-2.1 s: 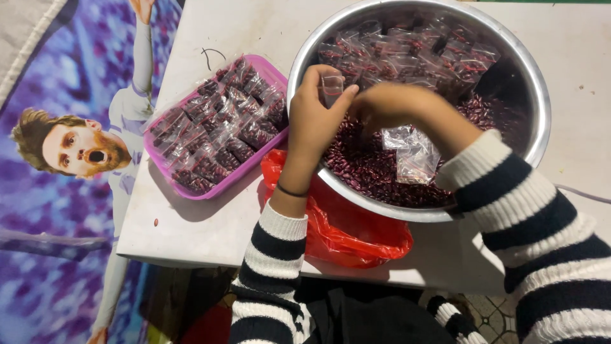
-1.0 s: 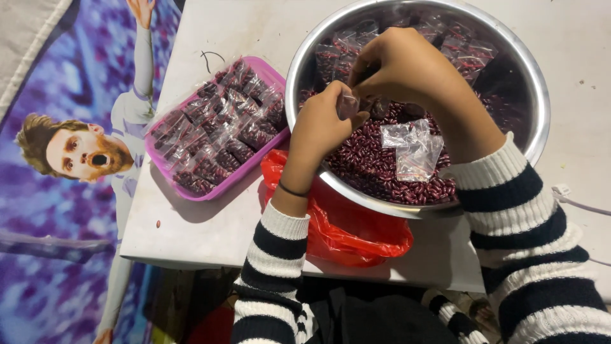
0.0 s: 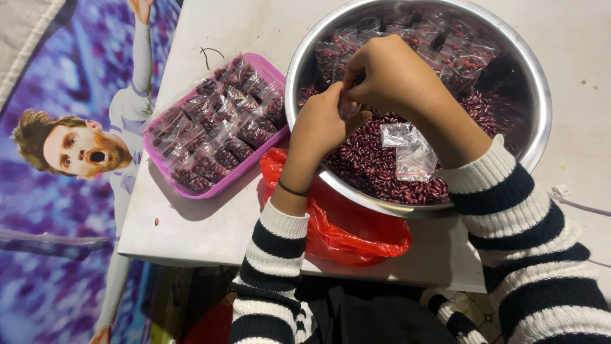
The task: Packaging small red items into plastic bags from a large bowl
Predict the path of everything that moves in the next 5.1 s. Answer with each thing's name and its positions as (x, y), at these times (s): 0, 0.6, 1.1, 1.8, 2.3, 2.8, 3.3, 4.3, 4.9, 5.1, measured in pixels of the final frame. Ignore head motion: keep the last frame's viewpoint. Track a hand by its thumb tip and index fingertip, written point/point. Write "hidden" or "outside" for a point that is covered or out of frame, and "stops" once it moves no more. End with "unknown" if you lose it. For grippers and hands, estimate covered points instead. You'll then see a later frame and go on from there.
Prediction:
small clear plastic bag of red beans: (349, 107) (347, 103) (332, 88) (343, 95) (352, 107) (350, 107) (338, 93) (341, 99) (347, 106) (347, 104)
left hand: (374, 114)/(351, 105) (372, 110)/(349, 99) (357, 85)/(342, 84) (359, 106)/(349, 97) (365, 119)/(353, 105) (368, 114)/(353, 104) (354, 98)/(344, 91) (354, 107)/(346, 101) (361, 118)/(348, 101) (361, 116)/(344, 106)
right hand: (359, 93)/(345, 94) (355, 90)/(339, 89) (345, 166)/(330, 144) (378, 99)/(367, 96) (364, 96)/(351, 91) (360, 88)/(346, 88) (371, 84)/(359, 85) (365, 95)/(357, 85) (363, 86)/(345, 94) (365, 97)/(344, 89)

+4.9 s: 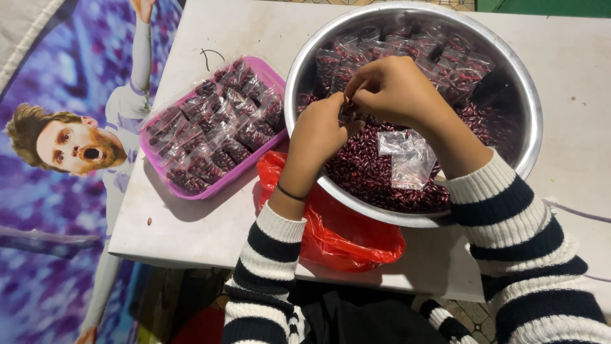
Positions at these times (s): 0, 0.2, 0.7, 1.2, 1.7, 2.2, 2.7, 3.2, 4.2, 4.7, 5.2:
small clear plastic bag of red beans: (347, 113) (346, 111) (340, 99) (340, 99) (345, 111) (343, 107) (358, 98) (443, 88) (487, 98) (495, 93) (495, 93)
small clear plastic bag: (425, 161) (425, 161) (425, 161) (425, 161) (425, 161) (425, 161) (425, 161) (425, 161) (425, 161) (419, 161) (374, 133)
left hand: (360, 125)/(348, 108) (360, 123)/(343, 113) (360, 108)/(351, 93) (359, 107)/(341, 87) (358, 122)/(343, 100) (358, 115)/(345, 102) (358, 118)/(346, 107) (363, 114)/(350, 113) (353, 99)/(345, 108) (348, 98)/(345, 102) (361, 110)/(348, 92)
right hand: (364, 94)/(345, 101) (364, 105)/(345, 96) (360, 127)/(357, 118) (366, 150)/(362, 130) (348, 102)/(344, 89) (356, 99)/(346, 95) (377, 98)/(372, 93) (480, 87)/(464, 76) (503, 94)/(499, 75) (406, 145)/(398, 132) (376, 132)/(368, 120)

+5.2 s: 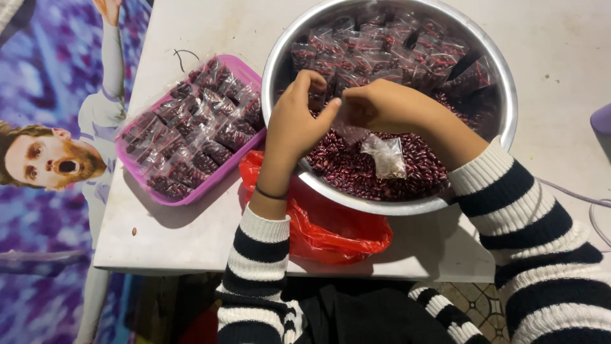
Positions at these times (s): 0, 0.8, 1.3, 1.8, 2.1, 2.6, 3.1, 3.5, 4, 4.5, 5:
small clear plastic bag: (351, 126) (339, 103) (338, 102) (336, 102) (332, 107) (338, 105) (334, 87) (332, 100) (333, 101) (329, 106) (332, 108)
left hand: (338, 103)/(324, 86) (351, 124)/(349, 75) (354, 119)/(350, 83) (357, 116)/(352, 83) (347, 113)/(349, 87) (353, 118)/(354, 84) (350, 109)/(333, 68) (346, 110)/(339, 82) (346, 117)/(342, 77) (336, 118)/(342, 71) (333, 115)/(340, 85)
right hand: (356, 124)/(348, 113) (348, 109)/(350, 115) (355, 103)/(355, 111) (349, 103)/(356, 106) (349, 110)/(344, 109) (351, 114)/(333, 107) (350, 99)/(354, 96) (346, 111)/(336, 96) (347, 109)/(347, 107) (346, 118)/(333, 117) (353, 114)/(336, 109)

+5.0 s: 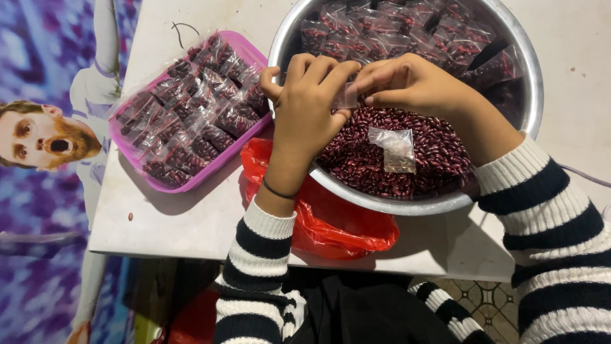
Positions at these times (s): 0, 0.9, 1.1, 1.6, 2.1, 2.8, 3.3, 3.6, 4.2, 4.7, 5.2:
small clear plastic bag: (346, 97) (354, 99) (355, 106) (349, 103) (327, 86) (343, 98) (347, 117) (346, 117) (347, 116) (348, 115) (347, 111)
left hand: (343, 103)/(353, 69) (361, 112)/(349, 98) (359, 118)/(352, 98) (353, 115)/(347, 92) (338, 86)/(335, 77) (350, 110)/(345, 93) (345, 128)/(340, 115) (345, 129)/(342, 114) (345, 128)/(337, 115) (352, 127)/(340, 111) (347, 121)/(338, 108)
right hand: (366, 103)/(348, 97) (377, 105)/(361, 110) (381, 114)/(352, 116) (371, 127)/(357, 120) (367, 137)/(344, 115) (356, 148)/(355, 138) (364, 107)/(353, 109) (378, 99)/(352, 106) (382, 101)/(355, 93) (363, 105)/(367, 78) (371, 103)/(365, 72)

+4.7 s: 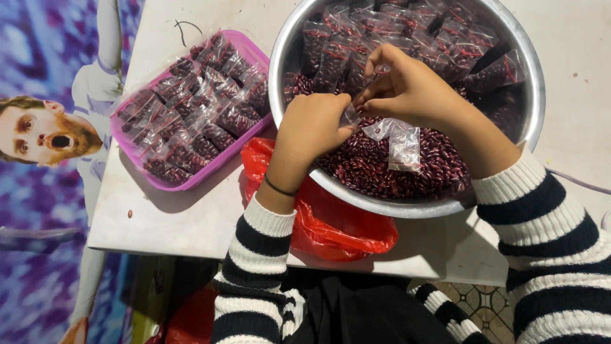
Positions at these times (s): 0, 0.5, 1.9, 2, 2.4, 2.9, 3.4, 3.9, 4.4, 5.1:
small clear plastic bag: (350, 116) (350, 112) (340, 92) (338, 91) (346, 106) (349, 113) (349, 113) (349, 105) (336, 89) (343, 96)
left hand: (354, 128)/(342, 112) (349, 122)/(341, 109) (355, 102)/(339, 93) (355, 101)/(338, 92) (353, 115)/(341, 110) (352, 126)/(342, 111) (353, 127)/(342, 107) (349, 115)/(339, 101) (355, 91)/(340, 86) (357, 107)/(345, 94)
right hand: (366, 106)/(370, 80) (374, 105)/(369, 74) (363, 166)/(360, 161) (359, 161)/(357, 155) (363, 101)/(361, 95) (376, 90)/(354, 96) (375, 104)/(347, 94) (372, 93)/(369, 62) (363, 102)/(359, 97) (359, 160)/(356, 151)

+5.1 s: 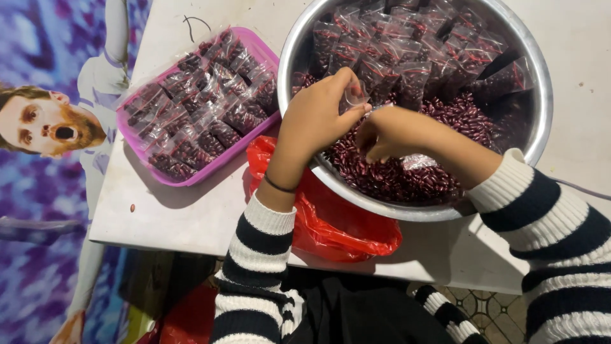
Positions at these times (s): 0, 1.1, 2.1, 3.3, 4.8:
small clear plastic bag: (354, 97) (357, 114) (358, 113) (338, 81) (355, 115)
left hand: (367, 108)/(356, 95) (357, 126)/(350, 110) (359, 125)/(352, 108) (354, 79)/(343, 74) (348, 125)/(355, 107)
right hand: (365, 161)/(362, 153) (394, 99)/(362, 103) (383, 105)/(362, 96) (374, 177)/(347, 165) (359, 109)/(356, 100)

